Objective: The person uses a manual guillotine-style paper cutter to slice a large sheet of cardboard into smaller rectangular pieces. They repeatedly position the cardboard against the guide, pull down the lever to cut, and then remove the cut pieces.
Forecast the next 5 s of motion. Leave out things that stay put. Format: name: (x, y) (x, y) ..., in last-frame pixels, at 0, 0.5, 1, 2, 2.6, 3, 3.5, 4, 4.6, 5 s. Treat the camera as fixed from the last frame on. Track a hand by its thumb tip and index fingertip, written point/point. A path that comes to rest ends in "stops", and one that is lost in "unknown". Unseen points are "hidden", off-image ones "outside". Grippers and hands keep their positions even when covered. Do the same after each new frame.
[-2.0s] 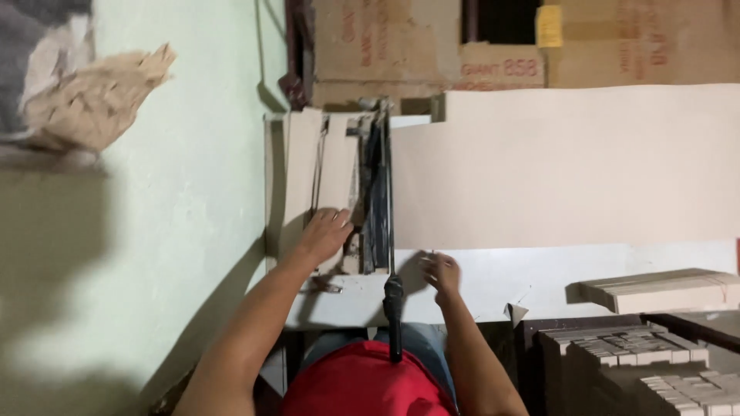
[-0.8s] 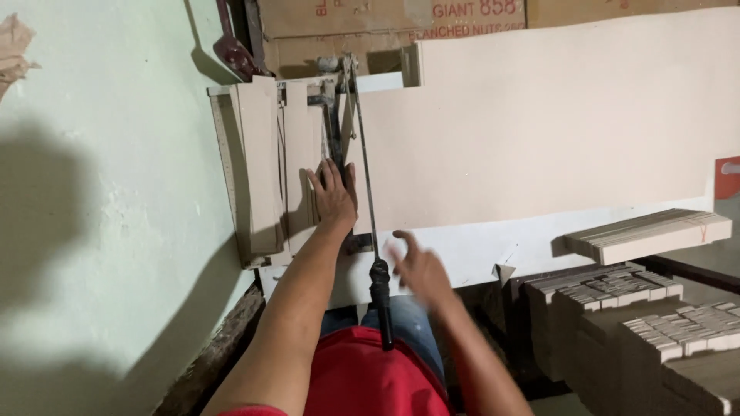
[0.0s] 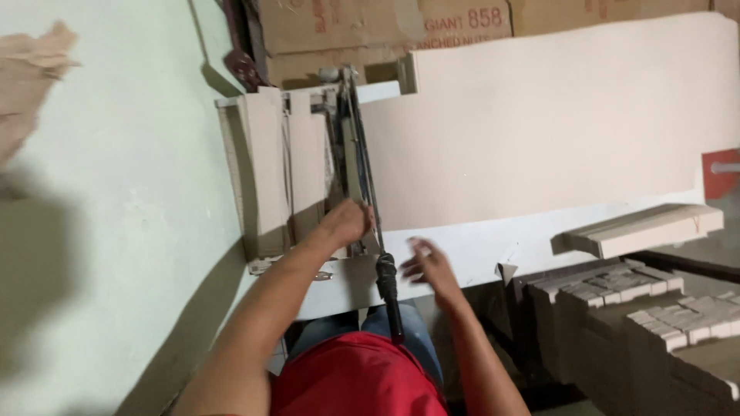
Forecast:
large beige cardboard sheet: (538, 153) (541, 168) (516, 148) (529, 152) (511, 158) (513, 155) (513, 155) (520, 165) (506, 157) (504, 153)
black-handled cutter lever: (379, 231) (379, 231) (379, 231) (379, 231) (379, 231) (379, 231) (375, 216) (380, 236) stops
narrow cardboard strip: (354, 171) (301, 186) (299, 178) (299, 178) hidden hidden hidden hidden hidden hidden
narrow cardboard strip: hidden hidden hidden (350, 188) (301, 171) (301, 171) (301, 171) (301, 171) hidden hidden
narrow cardboard strip: hidden hidden hidden hidden hidden hidden (355, 167) (335, 183) (309, 177) (307, 182)
left hand: (366, 218)/(366, 208) (321, 219)/(326, 214) (358, 220)/(347, 173) (367, 225)/(359, 232) (354, 216)/(352, 186) (373, 237)/(351, 176) (359, 220)/(352, 174) (350, 235)/(347, 240) (348, 217)/(352, 194) (362, 222)/(350, 173)
right hand: (415, 240)/(414, 239) (442, 233)/(444, 243) (411, 222)/(407, 239) (432, 225)/(435, 231) (427, 223)/(424, 230) (397, 239)/(399, 239) (375, 286)/(391, 254) (449, 215)/(460, 228) (422, 226)/(418, 232) (396, 245)/(398, 241)

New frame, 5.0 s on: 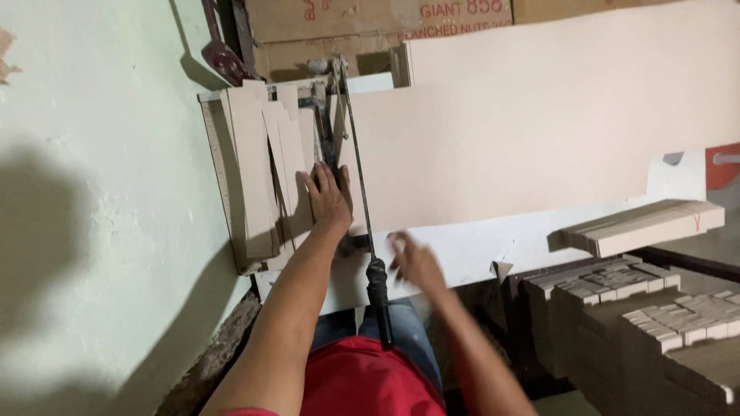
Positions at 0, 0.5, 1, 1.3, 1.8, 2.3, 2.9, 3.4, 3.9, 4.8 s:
large beige cardboard sheet: (497, 150) (497, 150) (507, 154) (508, 157) (494, 147) (494, 147) (494, 147) (500, 162) (479, 154) (485, 159)
black-handled cutter lever: (371, 237) (366, 204) (371, 232) (371, 232) (371, 232) (365, 198) (371, 225) (370, 235) stops
narrow cardboard strip: hidden (348, 157) (296, 179) (295, 170) (292, 162) (292, 162) (292, 162) hidden hidden hidden
narrow cardboard strip: hidden hidden hidden hidden hidden (346, 151) (346, 151) (294, 175) stops
left hand: (354, 219)/(342, 168) (352, 218)/(347, 167) (338, 237)/(336, 236) (324, 213)/(326, 206) (348, 208)/(333, 172) (350, 209)/(341, 160) (362, 196)/(364, 175) (319, 227)/(321, 224) (354, 218)/(339, 177) (343, 200)/(350, 195)
right hand: (388, 244)/(391, 239) (371, 287)/(382, 250) (441, 212)/(449, 224) (432, 223)/(430, 231) (394, 234)/(395, 241) (372, 279)/(380, 244) (361, 290)/(390, 243) (458, 215)/(459, 228) (413, 219)/(408, 238) (388, 260)/(382, 248)

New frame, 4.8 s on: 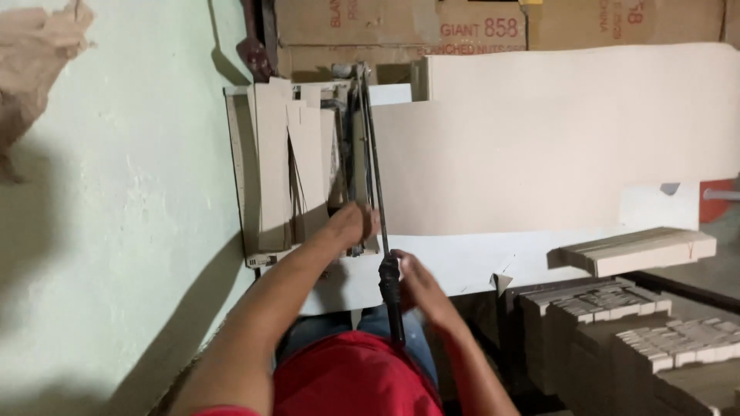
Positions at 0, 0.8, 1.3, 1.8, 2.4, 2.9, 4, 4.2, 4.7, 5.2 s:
large beige cardboard sheet: (497, 166) (481, 172) (484, 162) stops
black-handled cutter lever: (384, 233) (378, 230) (378, 230) (371, 198) (378, 233) (378, 233) (378, 233) (375, 212) (389, 224) (376, 232)
narrow cardboard strip: (361, 173) (306, 157) (306, 157) (306, 157) hidden hidden hidden hidden hidden hidden
narrow cardboard strip: hidden hidden hidden (358, 153) (336, 188) (303, 162) (305, 157) (305, 157) (305, 157) hidden
narrow cardboard strip: hidden hidden hidden hidden hidden hidden hidden hidden (348, 163) (309, 174)
left hand: (350, 199)/(358, 195) (358, 213)/(356, 179) (353, 204)/(350, 161) (351, 202)/(352, 160) (355, 230)/(352, 233) (328, 214)/(328, 194) (359, 207)/(352, 164) (360, 210)/(353, 166) (372, 213)/(374, 209) (323, 218)/(322, 222)
right hand: (398, 256)/(390, 245) (431, 232)/(433, 243) (415, 226)/(414, 240) (373, 274)/(381, 246) (366, 207)/(368, 199) (432, 231)/(432, 238) (398, 249)/(401, 239) (363, 284)/(381, 248) (379, 271)/(393, 242) (448, 237)/(453, 240)

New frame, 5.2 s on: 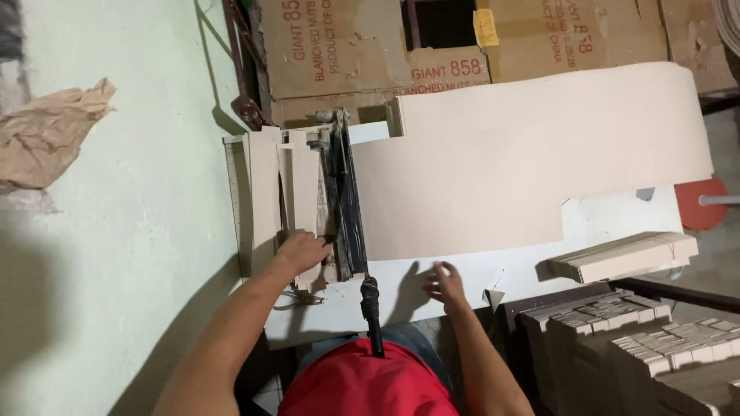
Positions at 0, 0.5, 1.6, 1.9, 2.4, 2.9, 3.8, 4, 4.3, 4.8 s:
large beige cardboard sheet: (460, 193) (497, 188) (495, 158) (499, 161) (471, 204) (446, 216) (439, 182) (448, 183) stops
black-handled cutter lever: (364, 257) (364, 257) (364, 257) (364, 257) (364, 257) (364, 257) (364, 257) (359, 241) (359, 229) (363, 255)
narrow cardboard strip: hidden hidden hidden hidden hidden hidden hidden hidden (346, 190) (329, 220)
left hand: (316, 251)/(316, 254) (317, 251)/(315, 238) (311, 358)/(301, 351) (311, 345)/(302, 336) (318, 321)/(314, 306) (327, 295)/(325, 283) (347, 237)/(340, 195) (347, 237)/(339, 196) (345, 239)/(339, 195) (340, 259)/(342, 257)
right hand: (432, 260)/(440, 263) (532, 233)/(545, 230) (499, 183)/(519, 166) (483, 228)/(485, 234) (450, 262)/(459, 270) (406, 276)/(415, 282) (383, 258)/(385, 266) (346, 300)/(369, 262) (366, 302)/(372, 271) (393, 259)/(390, 267)

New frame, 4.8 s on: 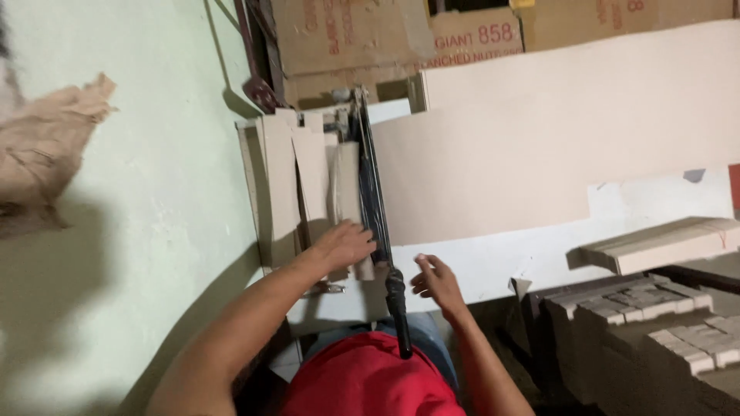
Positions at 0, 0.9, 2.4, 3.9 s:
large beige cardboard sheet: (483, 171) (464, 170) (475, 172) (469, 171)
black-handled cutter lever: (388, 248) (388, 248) (388, 248) (385, 217)
narrow cardboard strip: (350, 208) (313, 189) hidden hidden
left hand: (363, 248)/(364, 246) (373, 230)/(359, 193) (345, 228)/(336, 205) (371, 228)/(365, 179)
right hand: (420, 252)/(415, 257) (423, 236)/(422, 247) (463, 231)/(460, 237) (389, 295)/(397, 262)

